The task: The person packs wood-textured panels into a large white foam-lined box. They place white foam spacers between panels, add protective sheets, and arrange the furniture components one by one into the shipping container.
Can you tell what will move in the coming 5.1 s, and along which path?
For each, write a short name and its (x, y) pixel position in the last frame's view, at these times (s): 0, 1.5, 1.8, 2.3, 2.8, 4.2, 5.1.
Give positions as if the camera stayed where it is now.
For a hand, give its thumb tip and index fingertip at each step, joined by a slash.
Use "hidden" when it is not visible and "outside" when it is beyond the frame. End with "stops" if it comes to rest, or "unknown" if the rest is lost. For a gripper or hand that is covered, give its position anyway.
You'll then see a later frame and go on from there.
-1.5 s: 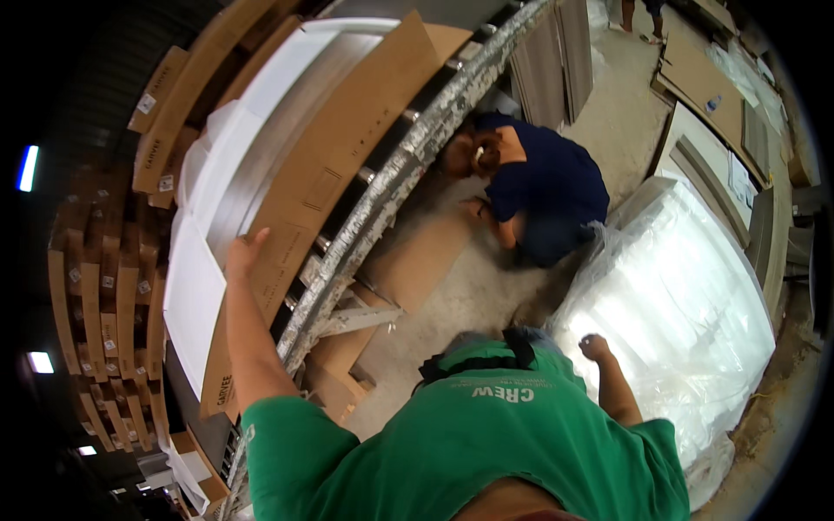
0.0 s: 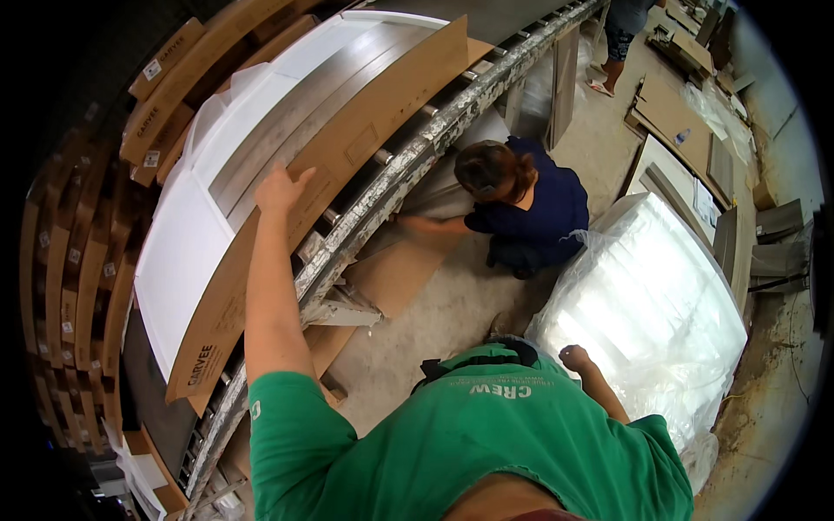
grey wood-grain panel: (540, 103) (540, 103) (540, 103) (540, 103) (540, 103) (541, 79) (558, 83)
left hand: (311, 171)/(280, 170) (395, 276)/(394, 266) (461, 85)/(457, 73) (329, 172)/(318, 160) (456, 310)/(457, 302) (519, 104)/(516, 125) (550, 117)/(543, 124)
right hand: (559, 356)/(560, 358) (575, 320)/(574, 319) (585, 293)/(586, 297) (544, 293)/(546, 296) (570, 302)/(571, 305) (623, 155)/(623, 158) (549, 52)/(554, 57)

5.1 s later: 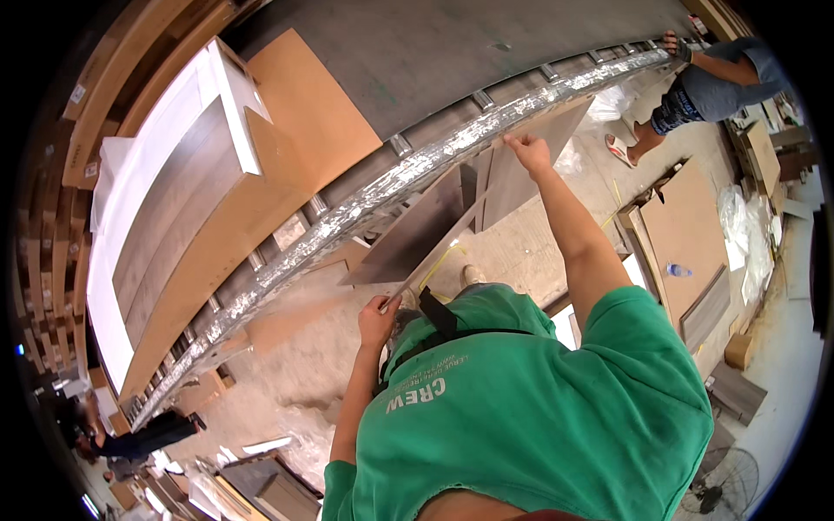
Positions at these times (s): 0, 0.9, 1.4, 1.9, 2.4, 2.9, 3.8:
grey wood-grain panel: (534, 159) (551, 198) (517, 232) (452, 263) (437, 287) (307, 318) (164, 264)
grey wood-grain panel: (437, 254) (468, 234) (479, 238) (444, 263) (426, 300) hidden hidden
left hand: (397, 298)/(388, 298) (426, 291)/(416, 296) (450, 284)/(439, 287) (438, 302)/(433, 296) (418, 324)/(411, 320) (368, 369)/(385, 360) (146, 387)/(145, 370)
right hand: (507, 138)/(515, 147) (555, 191)/(548, 196) (501, 253)/(493, 265) (472, 272)/(458, 254) (459, 276)/(459, 264) (254, 380)/(262, 347) (285, 74)/(313, 69)

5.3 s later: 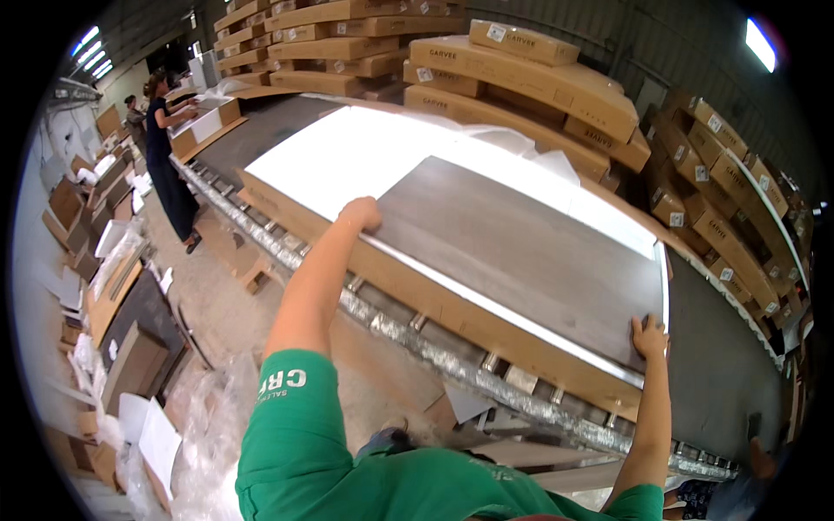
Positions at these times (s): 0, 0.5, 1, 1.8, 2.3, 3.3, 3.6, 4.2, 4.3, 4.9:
grey wood-grain panel: (515, 254) (523, 260) (544, 264) (537, 266) (595, 277) (595, 277) (595, 277) (595, 277) (595, 277) hidden
left hand: (373, 217)/(369, 213) (386, 224)/(372, 227) (392, 182)/(386, 191) (433, 223)/(425, 208) (364, 258)/(362, 246) (259, 460)/(262, 465) (307, 515)/(318, 516) (378, 477)/(389, 475) (395, 479)/(403, 477) (517, 498)/(518, 492)
right hand: (634, 322)/(652, 315) (653, 345)/(665, 342) (633, 337)/(644, 334) (653, 352)/(664, 346) (637, 316)/(639, 305) (357, 352)/(362, 351) (284, 315)/(288, 312) (220, 429)/(223, 428) (258, 450)/(260, 448) outside

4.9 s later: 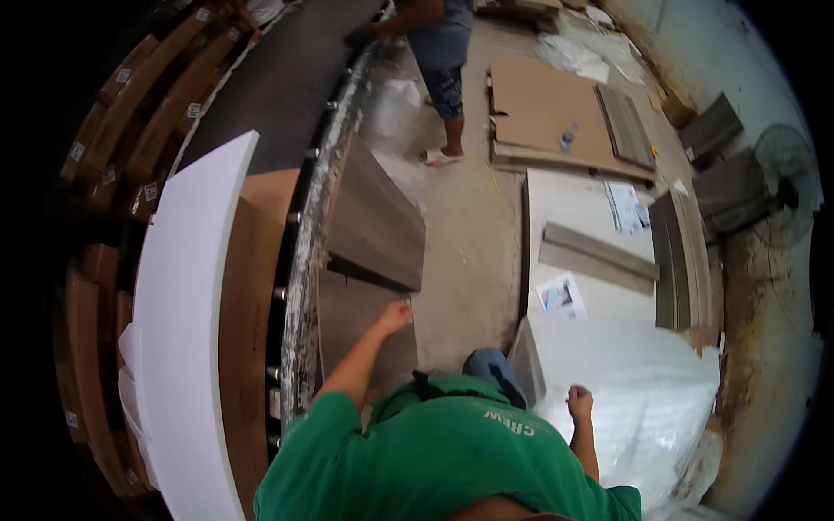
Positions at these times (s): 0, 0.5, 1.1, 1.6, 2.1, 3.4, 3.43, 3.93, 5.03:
narrow white foam strip: hidden hidden hidden hidden hidden (389, 179) (390, 175) (387, 148) (360, 140)
left hand: (412, 316)/(407, 314) (393, 294)/(387, 301) (413, 180)/(410, 189) (480, 178)/(479, 184) (494, 140)/(491, 149) (402, 182)/(401, 182) (401, 175)/(401, 175) (438, 130)/(435, 133) (401, 132)/(398, 141)
right hand: (569, 388)/(569, 386) (570, 265)/(570, 270) (458, 138)/(458, 139) (398, 162)/(391, 164) (364, 190)/(359, 192) (372, 179)/(374, 183) (378, 177)/(382, 181) (356, 112)/(350, 100) (406, 110)/(384, 112)

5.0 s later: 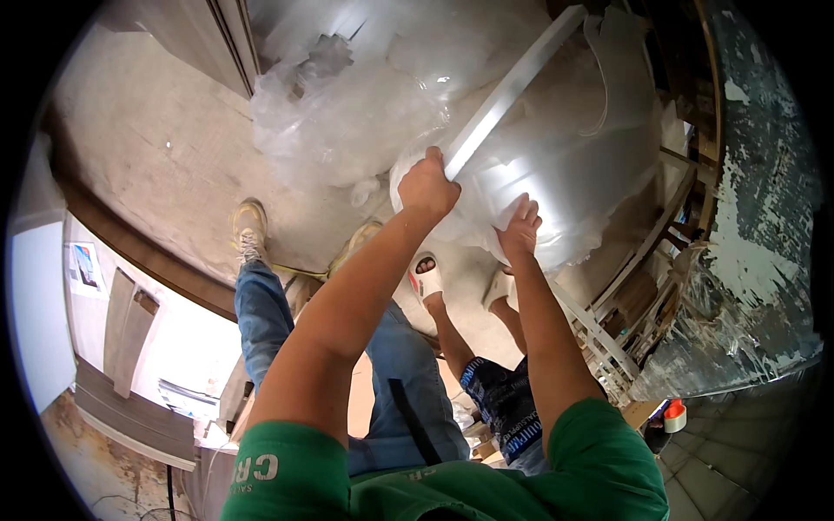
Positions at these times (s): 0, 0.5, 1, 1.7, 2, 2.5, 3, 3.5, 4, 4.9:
narrow white foam strip: (508, 94) (512, 112) (508, 104) (227, 393) (187, 335) hidden hidden hidden hidden hidden
thin white foam sheet: (573, 163) (573, 163) (568, 173) (372, 383) (213, 336) (89, 455) hidden hidden hidden hidden
left hand: (451, 186)/(438, 165) (451, 201)/(437, 177) (479, 201)/(453, 184) (209, 365)/(252, 346) (154, 280)/(167, 267) unknown
right hand: (496, 229)/(524, 192) (505, 227)/(516, 177) (596, 165)/(614, 148) (243, 413)/(224, 372) (180, 371)/(142, 280) (101, 421)/(76, 372) unknown

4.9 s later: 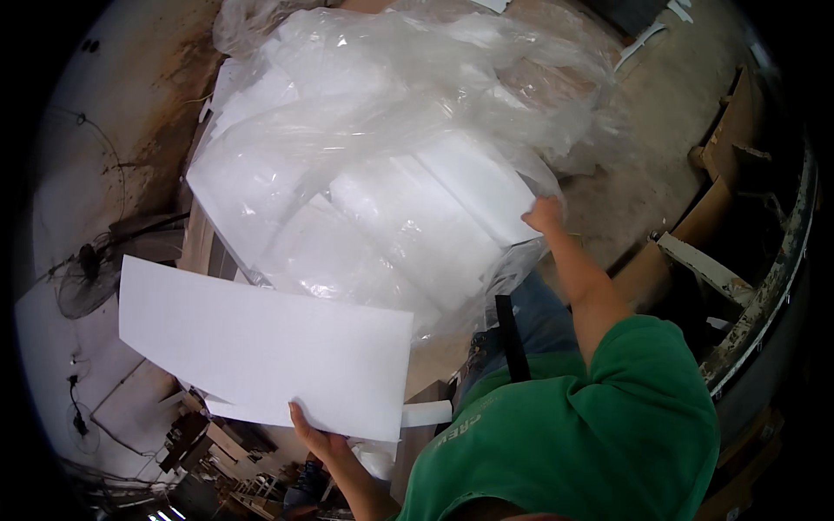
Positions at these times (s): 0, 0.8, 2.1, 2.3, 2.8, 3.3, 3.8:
narrow white foam strip: (326, 417) (446, 368) (504, 413) (529, 416) (529, 414) (528, 406) (483, 258)
thin white foam sheet: (267, 354) (306, 302) (329, 351) (359, 364) (357, 359) (363, 353) (348, 157)
thick white foam slab: (480, 185) (565, 176) (337, 193) (364, 210) (362, 208) (369, 204) (325, 14)
long white foam piece: hidden hidden (461, 56) (461, 56) (461, 56) (462, 99) (667, 105)
clear plastic wrap on foam stack: (378, 156) (378, 156) (458, 152) (449, 173) (458, 210) (454, 180) (454, 180)
left hand: (289, 406)/(297, 392) (310, 359)/(321, 330) (372, 404)/(375, 387) (390, 403)/(394, 389) (392, 400)/(394, 389) (392, 400)/(396, 388) (400, 198)/(393, 188)
right hand: (524, 219)/(538, 198) (690, 225)/(691, 164) (547, 107)/(549, 108) (536, 123)/(541, 118) (517, 170)/(511, 172) (537, 186)/(542, 177) (695, 180)/(696, 164)

